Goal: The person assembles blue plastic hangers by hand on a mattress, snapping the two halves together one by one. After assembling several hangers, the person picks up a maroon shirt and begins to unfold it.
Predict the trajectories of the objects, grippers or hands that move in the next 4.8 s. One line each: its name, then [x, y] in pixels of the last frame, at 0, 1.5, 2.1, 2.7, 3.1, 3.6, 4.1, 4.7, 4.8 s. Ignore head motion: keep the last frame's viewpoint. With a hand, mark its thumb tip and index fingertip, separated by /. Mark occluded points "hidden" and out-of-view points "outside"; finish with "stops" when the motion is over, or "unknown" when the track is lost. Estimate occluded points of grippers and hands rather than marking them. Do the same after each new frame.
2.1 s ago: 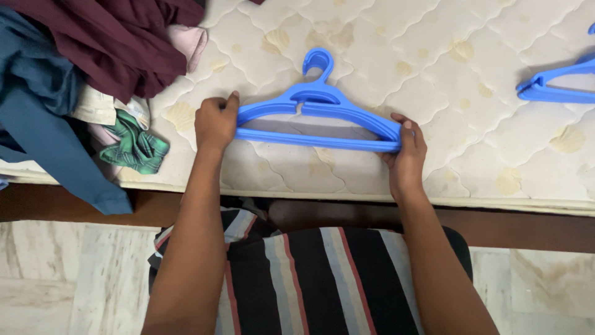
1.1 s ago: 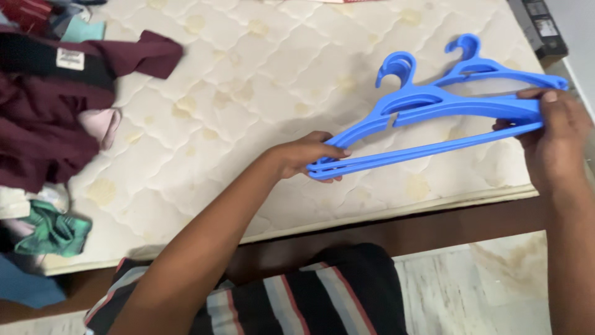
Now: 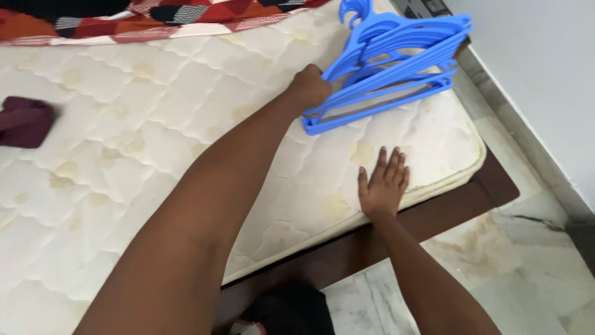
bunch of blue plastic hangers: [390, 54] [375, 80] [350, 97] stops
maroon shirt: [24, 122] [24, 122] [24, 122] [24, 122] [24, 122] outside outside outside outside
left hand: [327, 84]/[322, 79] [310, 99]/[297, 75] outside/[247, 323] outside/[294, 316] outside outside [197, 236]/[194, 225] [96, 230]/[24, 209] [115, 236]/[34, 206]
right hand: [361, 168]/[385, 147] [392, 97]/[383, 104] [286, 220]/[293, 201] [193, 216]/[205, 189] [199, 233]/[203, 212] [194, 231]/[198, 220] [183, 242]/[179, 216] [172, 247]/[158, 239] [183, 246]/[159, 241]

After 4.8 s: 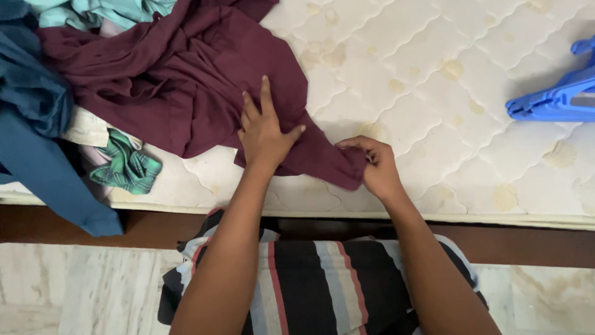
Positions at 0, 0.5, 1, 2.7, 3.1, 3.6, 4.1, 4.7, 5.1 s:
maroon shirt: [200, 86] [204, 86] [251, 124] outside [395, 176] [388, 193] [392, 200] [377, 138] [379, 155]
left hand: [300, 128]/[262, 75] [278, 111]/[276, 105] [338, 130]/[355, 137] outside/[589, 114] [291, 76]/[275, 60] [366, 138]/[359, 109] [327, 123]/[335, 118] outside [314, 116]/[316, 96]
right hand: [354, 161]/[340, 147] [367, 153]/[352, 138] [371, 145]/[372, 102] outside [478, 66]/[477, 54] [371, 136]/[381, 133] [400, 146]/[403, 130] [469, 40]/[504, 3] [355, 171]/[357, 152]

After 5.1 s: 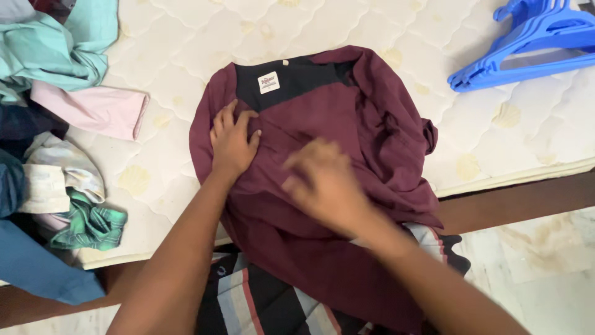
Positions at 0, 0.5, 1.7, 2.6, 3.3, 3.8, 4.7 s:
maroon shirt: [316, 167] [316, 167] [316, 167] [296, 168] [287, 161] [290, 162] [286, 170]
left hand: [260, 134]/[256, 114] [256, 131]/[249, 110] [259, 132]/[248, 110] [152, 152]/[153, 137] [289, 213]/[283, 191] [257, 225]/[279, 195] [274, 160]/[268, 147]
right hand: [290, 187]/[289, 168] [228, 282]/[211, 264] [291, 177]/[312, 157] [329, 156]/[335, 150] [345, 138]/[347, 139] [348, 137]/[350, 135] [394, 121]/[394, 120]

